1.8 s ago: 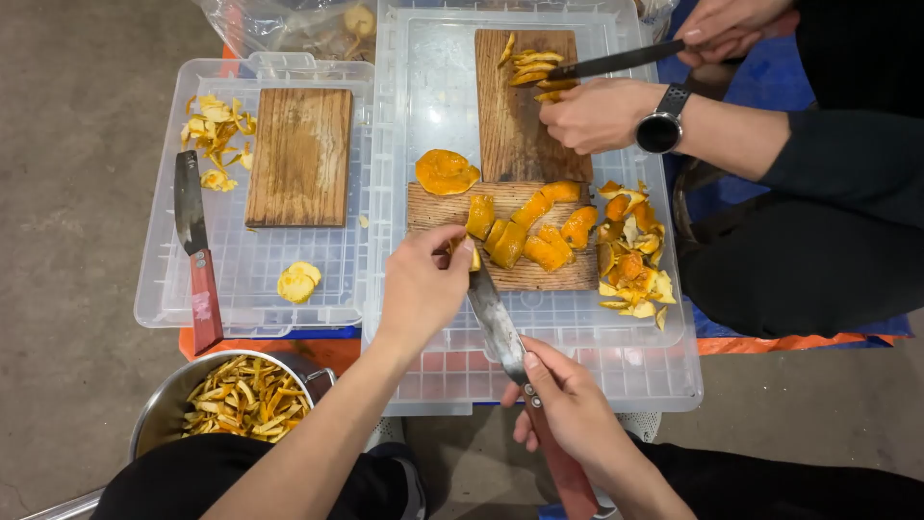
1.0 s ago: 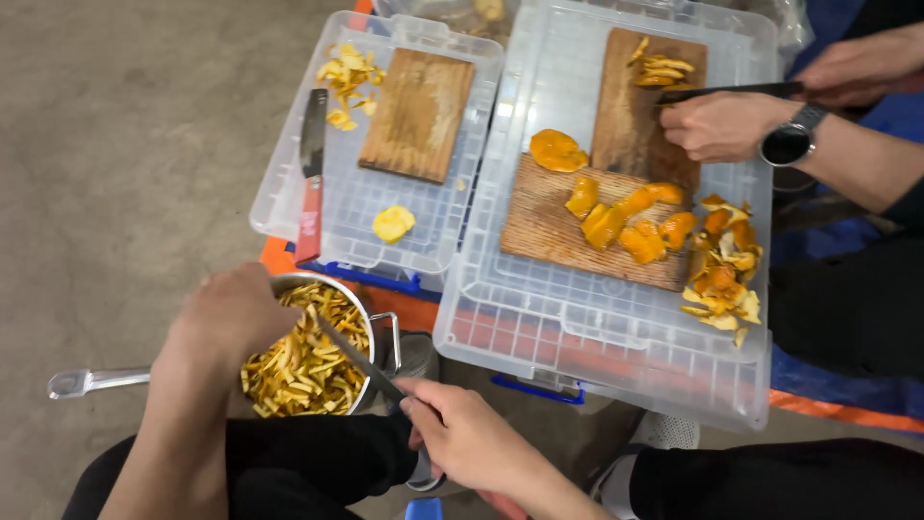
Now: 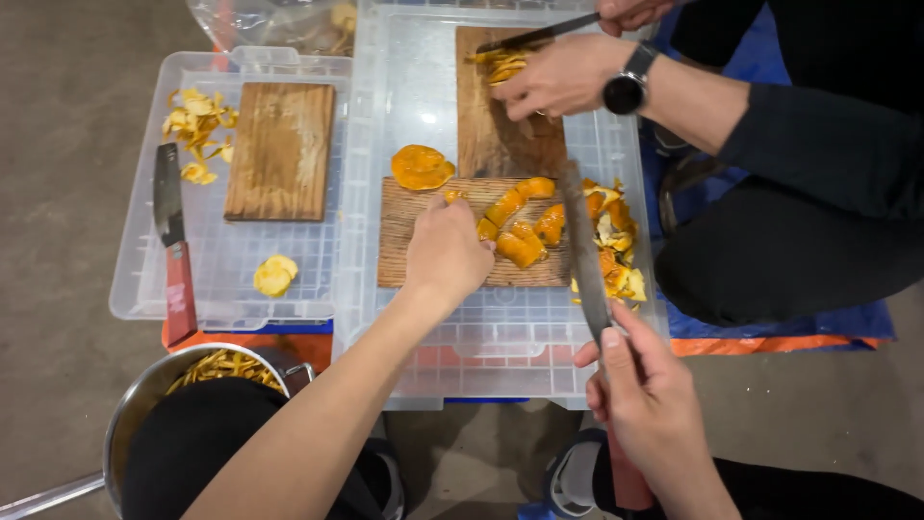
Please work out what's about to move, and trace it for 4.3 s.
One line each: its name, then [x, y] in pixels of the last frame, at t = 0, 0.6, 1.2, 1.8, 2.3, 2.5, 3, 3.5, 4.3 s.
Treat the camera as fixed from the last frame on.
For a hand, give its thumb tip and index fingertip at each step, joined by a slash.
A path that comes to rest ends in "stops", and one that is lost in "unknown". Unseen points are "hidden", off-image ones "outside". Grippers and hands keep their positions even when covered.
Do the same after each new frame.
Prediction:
kitchen knife with red handle: [602, 329] [532, 334] [522, 324] [508, 342] [486, 335] [477, 336] [473, 326] [471, 318] [491, 316]
stack of dark orange peel pieces: [478, 222] [452, 208] [455, 227] [433, 256] [433, 251] [434, 251] stops
left hand: [491, 243]/[467, 230] [460, 196]/[442, 190] [450, 219]/[443, 238] [429, 253]/[424, 252] [429, 253]/[429, 249] stops
right hand: [609, 339]/[610, 296] [535, 331]/[528, 305] [519, 326]/[512, 292] [509, 351]/[502, 316] [486, 355]/[486, 315] [474, 359]/[479, 318] [474, 358]/[472, 310] [473, 352]/[474, 310] [504, 354]/[498, 313]

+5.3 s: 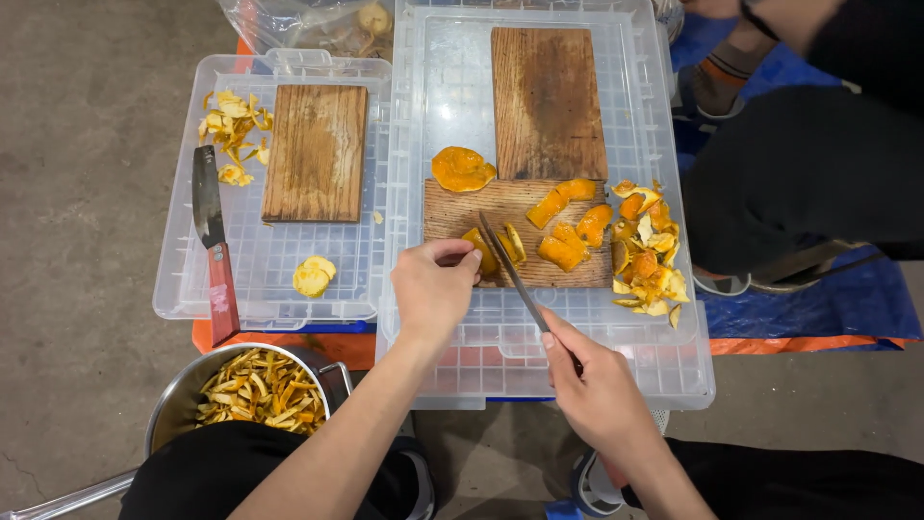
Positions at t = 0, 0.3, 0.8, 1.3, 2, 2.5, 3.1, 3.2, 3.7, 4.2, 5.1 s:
kitchen knife with red handle: [549, 332] [557, 325] [537, 317] [535, 316] [544, 332] [543, 332] [569, 322] [574, 321] [588, 328] [573, 335] [539, 346]
stack of dark orange peel pieces: [487, 250] [485, 249] [489, 249] [491, 248] [492, 248] [495, 247] [509, 243] [517, 240] [537, 239] [530, 241] [507, 244]
left hand: [475, 252]/[476, 248] [478, 252]/[480, 249] [473, 254]/[482, 249] [473, 254]/[484, 250] [480, 251]/[485, 252] [479, 251]/[484, 248] [492, 245]/[489, 247] [498, 248]/[484, 241] [492, 244]/[493, 227] [484, 233]/[483, 231] [479, 240]/[473, 233]
right hand: [550, 341]/[538, 303] [559, 336]/[548, 303] [547, 347]/[536, 306] [547, 351]/[534, 311] [547, 342]/[536, 306] [548, 333]/[529, 301] [574, 323]/[565, 293] [579, 326]/[571, 295] [596, 342]/[580, 310] [580, 351]/[568, 319] [538, 357]/[528, 319]

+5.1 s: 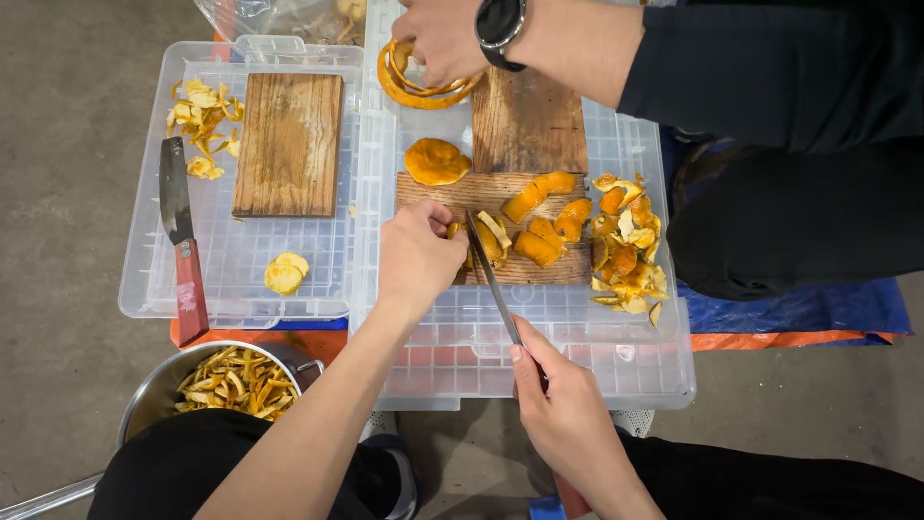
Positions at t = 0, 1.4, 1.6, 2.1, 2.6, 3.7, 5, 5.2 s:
kitchen knife with red handle: [518, 342] [671, 325] [672, 332] [677, 334] [517, 340] [520, 330] [508, 336] [506, 335]
stack of dark orange peel pieces: [478, 238] [500, 239] stops
stack of flat orange peel pieces: [539, 241] [551, 250] [538, 236] [535, 210] [431, 170] [459, 242] stops
left hand: [460, 233]/[453, 227] [505, 257]/[542, 247] [545, 244]/[548, 239] [536, 220]/[531, 210] [437, 167]/[426, 150] [450, 241]/[445, 227] [455, 240]/[460, 238] [455, 240]/[462, 238]
right hand: [516, 354]/[508, 315] [673, 345]/[669, 292] [673, 350]/[667, 291] [678, 350]/[671, 298] [523, 356]/[507, 317] [522, 340]/[516, 305] [507, 350]/[506, 309] [506, 351]/[503, 309]

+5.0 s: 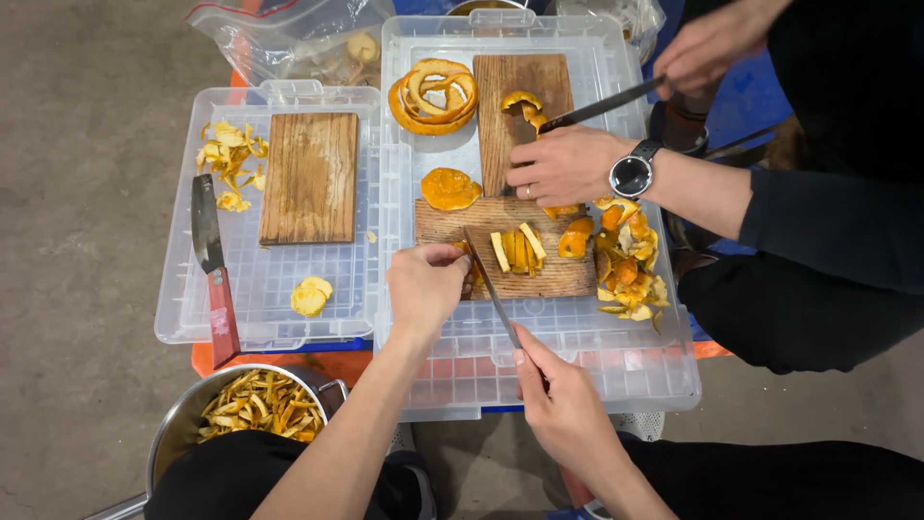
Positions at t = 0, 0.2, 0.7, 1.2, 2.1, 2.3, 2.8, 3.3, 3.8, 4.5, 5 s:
kitchen knife with red handle: [518, 345] [517, 344] [517, 344] [518, 345] [516, 339] [519, 342] [524, 348] [523, 346] [523, 347] [518, 322] [526, 326]
right hand: [518, 358]/[514, 321] [517, 359]/[512, 321] [519, 357]/[513, 322] [519, 359]/[514, 323] [517, 352]/[515, 319] [520, 353]/[520, 320] [526, 362]/[520, 326] [527, 359]/[519, 324] [526, 358]/[516, 326] [535, 358]/[525, 328] [534, 341]/[526, 316]

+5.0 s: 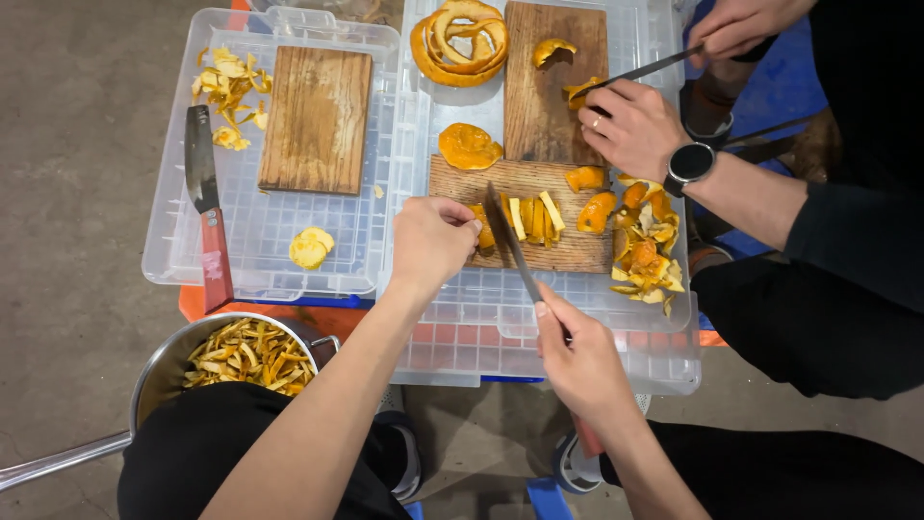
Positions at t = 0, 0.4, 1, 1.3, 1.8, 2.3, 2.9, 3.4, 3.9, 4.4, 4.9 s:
kitchen knife with red handle: [537, 299] [525, 307] [516, 304] [508, 288] [521, 307] [525, 305] [562, 349] [541, 327] [543, 307] [674, 308] [746, 325]
stack of flat orange peel pieces: [485, 228] [482, 230] [480, 235] [479, 229] [483, 229] [484, 225] [488, 224] [488, 223] [491, 225] [501, 219] [512, 214]
left hand: [473, 229]/[473, 219] [470, 223]/[481, 231] [472, 224]/[480, 224] [463, 227]/[478, 230] [474, 224]/[480, 230] [473, 225]/[480, 239] [474, 225]/[480, 229] [472, 225]/[478, 227] [480, 222]/[481, 226] [587, 214]/[557, 206] [563, 195]/[578, 180]
right hand: [544, 315]/[537, 289] [529, 320]/[525, 287] [519, 319]/[513, 284] [512, 318]/[510, 280] [523, 322]/[524, 288] [530, 324]/[523, 291] [572, 362]/[553, 327] [549, 341]/[532, 304] [548, 317]/[537, 286] [681, 323]/[671, 279] [754, 339]/[741, 289]

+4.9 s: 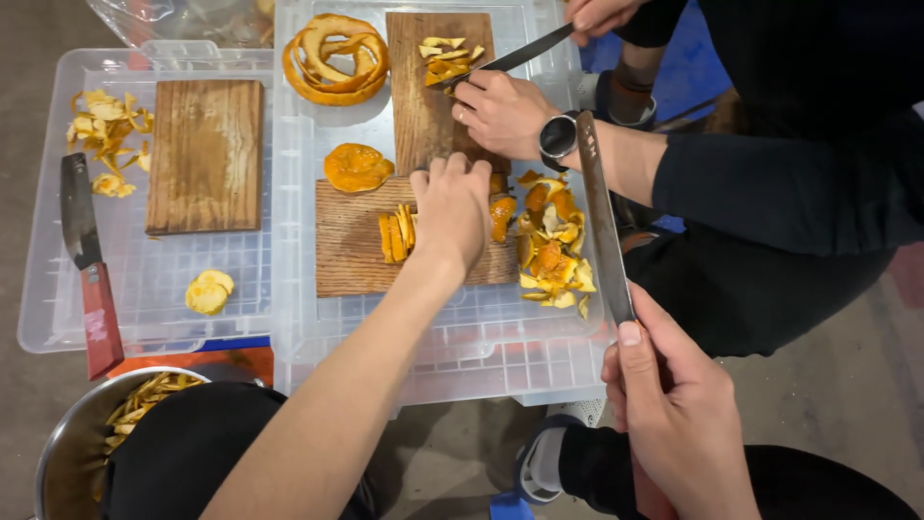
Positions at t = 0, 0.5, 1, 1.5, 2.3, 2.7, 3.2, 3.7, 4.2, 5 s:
kitchen knife with red handle: [624, 316] [596, 324] [596, 305] [434, 330] [436, 325] [434, 321] [448, 305] [435, 316] [424, 312] [414, 302]
pair of curved orange peel pieces: [500, 212] [513, 207] [504, 193] [331, 235] [362, 228] [367, 235] [369, 241] [375, 241] [372, 244] [374, 250]
left hand: [464, 199]/[479, 183] [508, 218]/[494, 223] [507, 212]/[496, 222] [343, 236]/[317, 229] [352, 227]/[360, 229] [361, 241]/[368, 216] [365, 244]/[363, 225] stops
right hand: [627, 331]/[621, 279] [597, 337]/[597, 299] [601, 322]/[597, 276] [438, 339]/[435, 308] [434, 337]/[432, 302] [433, 333]/[435, 299] [446, 314]/[444, 278] [436, 329]/[432, 290] [430, 337]/[428, 297] [421, 328]/[419, 290]

